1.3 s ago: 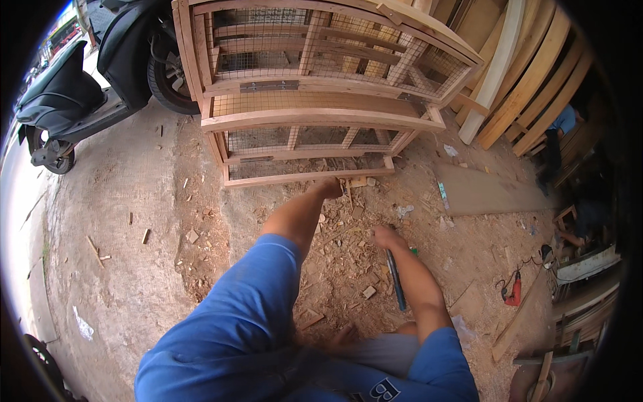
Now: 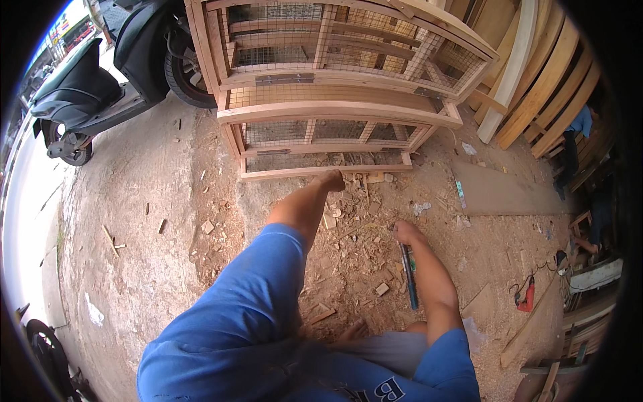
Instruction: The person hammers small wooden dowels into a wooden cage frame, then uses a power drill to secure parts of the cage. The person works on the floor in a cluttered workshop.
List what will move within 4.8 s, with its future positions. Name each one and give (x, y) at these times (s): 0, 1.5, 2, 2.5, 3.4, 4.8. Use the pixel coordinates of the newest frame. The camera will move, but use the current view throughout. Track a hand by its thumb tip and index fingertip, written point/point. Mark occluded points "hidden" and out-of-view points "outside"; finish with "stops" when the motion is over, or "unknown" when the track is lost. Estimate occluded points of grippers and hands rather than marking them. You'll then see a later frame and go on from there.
red corded power drill: (528, 295) (528, 295) (528, 295) (531, 294) (471, 306) (450, 304)
left hand: (343, 186)/(337, 182) (448, 273)/(452, 260) (442, 275)/(446, 261) (440, 274)/(446, 260) (430, 250)/(437, 252) (287, 273)/(292, 265)
right hand: (393, 233)/(396, 232) (495, 305)/(495, 303) (511, 284)/(506, 289) (509, 290)/(507, 287) (400, 333)/(392, 335) (457, 288)/(451, 289)

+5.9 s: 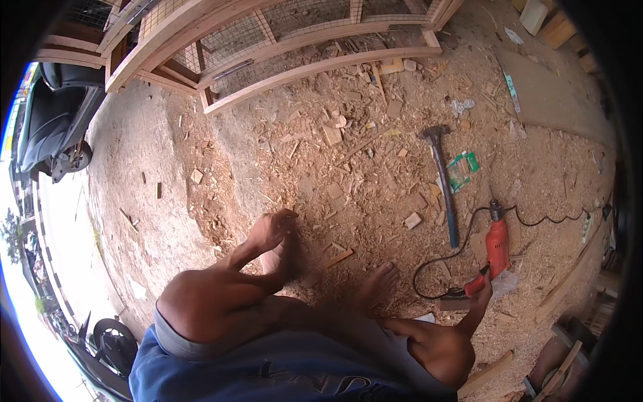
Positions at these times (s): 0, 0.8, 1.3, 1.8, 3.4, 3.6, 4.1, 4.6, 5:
red corded power drill: (496, 246) (495, 235) (521, 310) (485, 199) (243, 153) (243, 152) stops
left hand: (291, 225)/(295, 218) (329, 218)/(332, 214) (335, 202)/(339, 200) (373, 136)/(403, 155) (269, 117)/(277, 116) (269, 117)/(275, 118) (267, 114)/(280, 108) (268, 116)/(285, 107) (267, 119)/(285, 107)
right hand: (494, 292)/(495, 286) (485, 247)/(493, 237) (503, 302)/(518, 294) (486, 282)/(503, 242) (269, 200)/(273, 157) (270, 199)/(275, 157) (273, 194)/(275, 153) (275, 195)/(272, 155) (275, 196)/(271, 157)

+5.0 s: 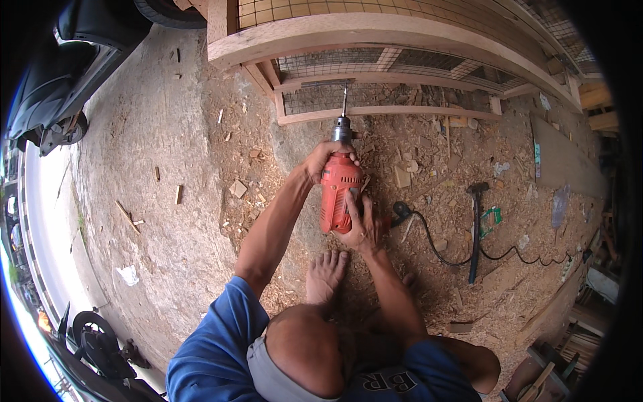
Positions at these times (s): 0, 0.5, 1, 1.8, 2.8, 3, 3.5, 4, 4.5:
red corded power drill: (342, 187) (342, 188) (344, 185) (343, 190) (357, 241) (358, 241) (343, 193) (340, 186) (342, 186)
left hand: (349, 149)/(360, 136) (348, 150)/(359, 138) (342, 127)/(346, 119) (345, 90)/(344, 100) (307, 153)/(308, 161) (308, 154)/(305, 160) (324, 121)/(334, 118) (323, 115)/(325, 110) (326, 115)/(323, 108)
right hand: (331, 226)/(348, 192) (331, 227)/(349, 192) (338, 224)/(347, 194) (343, 229)/(346, 204) (372, 273)/(362, 257) (372, 277)/(366, 260) (348, 233)/(347, 208) (348, 222)/(344, 199) (349, 222)/(346, 198)

